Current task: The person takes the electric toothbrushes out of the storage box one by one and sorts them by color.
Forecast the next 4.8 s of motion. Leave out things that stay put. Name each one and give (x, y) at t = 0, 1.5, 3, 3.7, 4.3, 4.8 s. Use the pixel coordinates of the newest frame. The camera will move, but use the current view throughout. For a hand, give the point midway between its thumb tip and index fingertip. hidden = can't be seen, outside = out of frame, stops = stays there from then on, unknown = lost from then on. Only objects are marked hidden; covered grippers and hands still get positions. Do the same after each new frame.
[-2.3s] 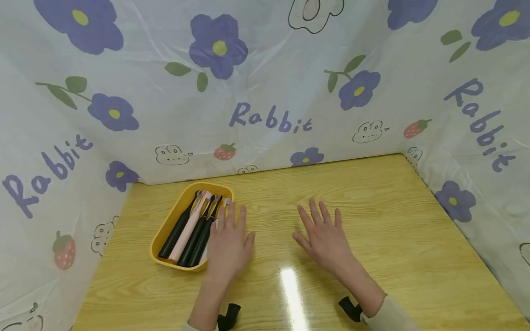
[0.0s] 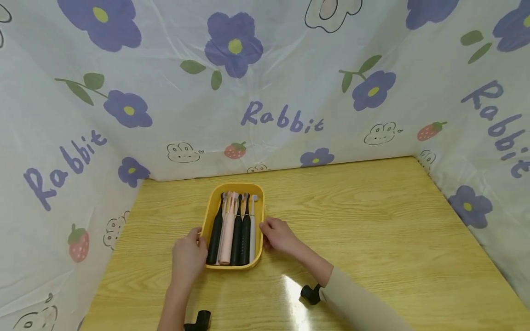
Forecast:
yellow storage box: (234, 225) (276, 230) stops
black electric toothbrush: (246, 231) (287, 234) (286, 228) (304, 190) (322, 177) (318, 176)
black electric toothbrush: (238, 231) (279, 234) stops
pink electric toothbrush: (229, 229) (270, 233) stops
white electric toothbrush: (253, 230) (293, 231) hidden (291, 233) stops
left hand: (196, 231) (242, 235) (252, 243) unknown
right hand: (255, 228) (292, 195) (272, 220) (295, 181) (310, 171) (305, 172)

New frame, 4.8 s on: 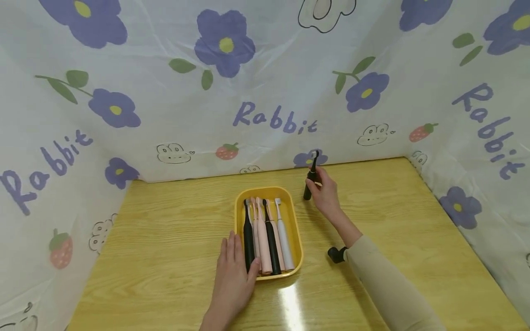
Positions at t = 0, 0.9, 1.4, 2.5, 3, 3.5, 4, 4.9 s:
black electric toothbrush: (271, 236) (271, 236) (271, 236) (269, 236) (272, 232) (275, 229) (294, 205) (320, 184)
right hand: (299, 173) (308, 172) (265, 190) (261, 201) (260, 206) (265, 223) (283, 202) (309, 181)

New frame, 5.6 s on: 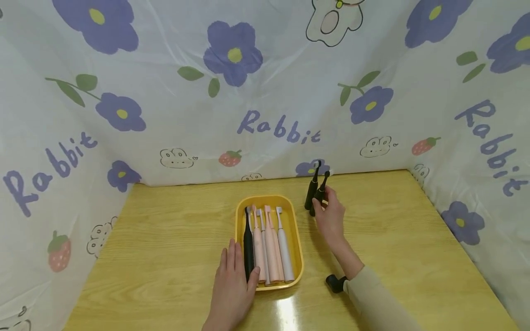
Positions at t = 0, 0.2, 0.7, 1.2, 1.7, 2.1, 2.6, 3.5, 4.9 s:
right hand: (310, 191) (309, 191) (309, 190) (312, 190) (292, 191) (272, 205) (264, 207) (258, 209) (262, 235)

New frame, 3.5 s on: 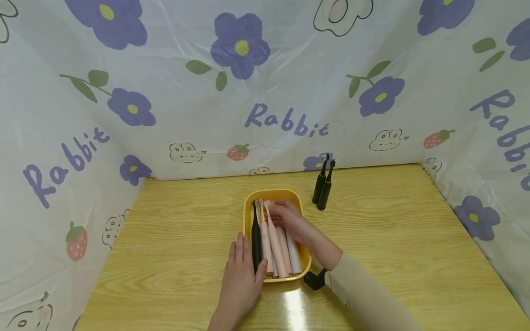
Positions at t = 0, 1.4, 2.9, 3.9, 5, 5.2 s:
pink electric toothbrush: (274, 238) (282, 233) (331, 203) (373, 186) (381, 181) (379, 179)
right hand: (265, 203) (270, 229) (317, 202) (360, 181) (368, 176) (366, 176)

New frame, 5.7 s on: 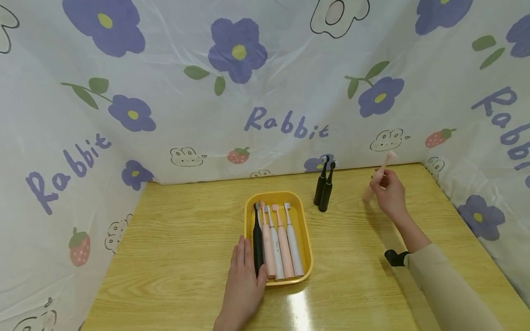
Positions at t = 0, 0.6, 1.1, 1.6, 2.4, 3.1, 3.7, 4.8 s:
right hand: (365, 175) (371, 172) (383, 170) (310, 190) (276, 202) (276, 202) (273, 208) (281, 225)

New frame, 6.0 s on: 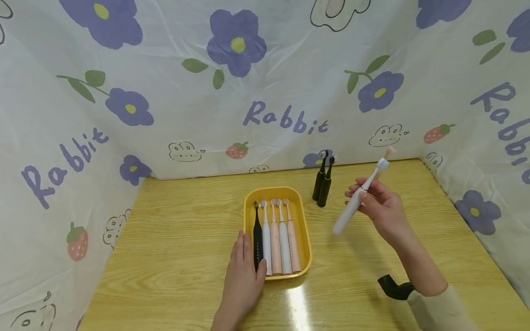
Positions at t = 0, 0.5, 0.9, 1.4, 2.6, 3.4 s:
white electric toothbrush: (358, 198) (398, 193) (420, 195) (439, 200) stops
right hand: (346, 186) (387, 182) (411, 184) (428, 187) (457, 190) (391, 184)

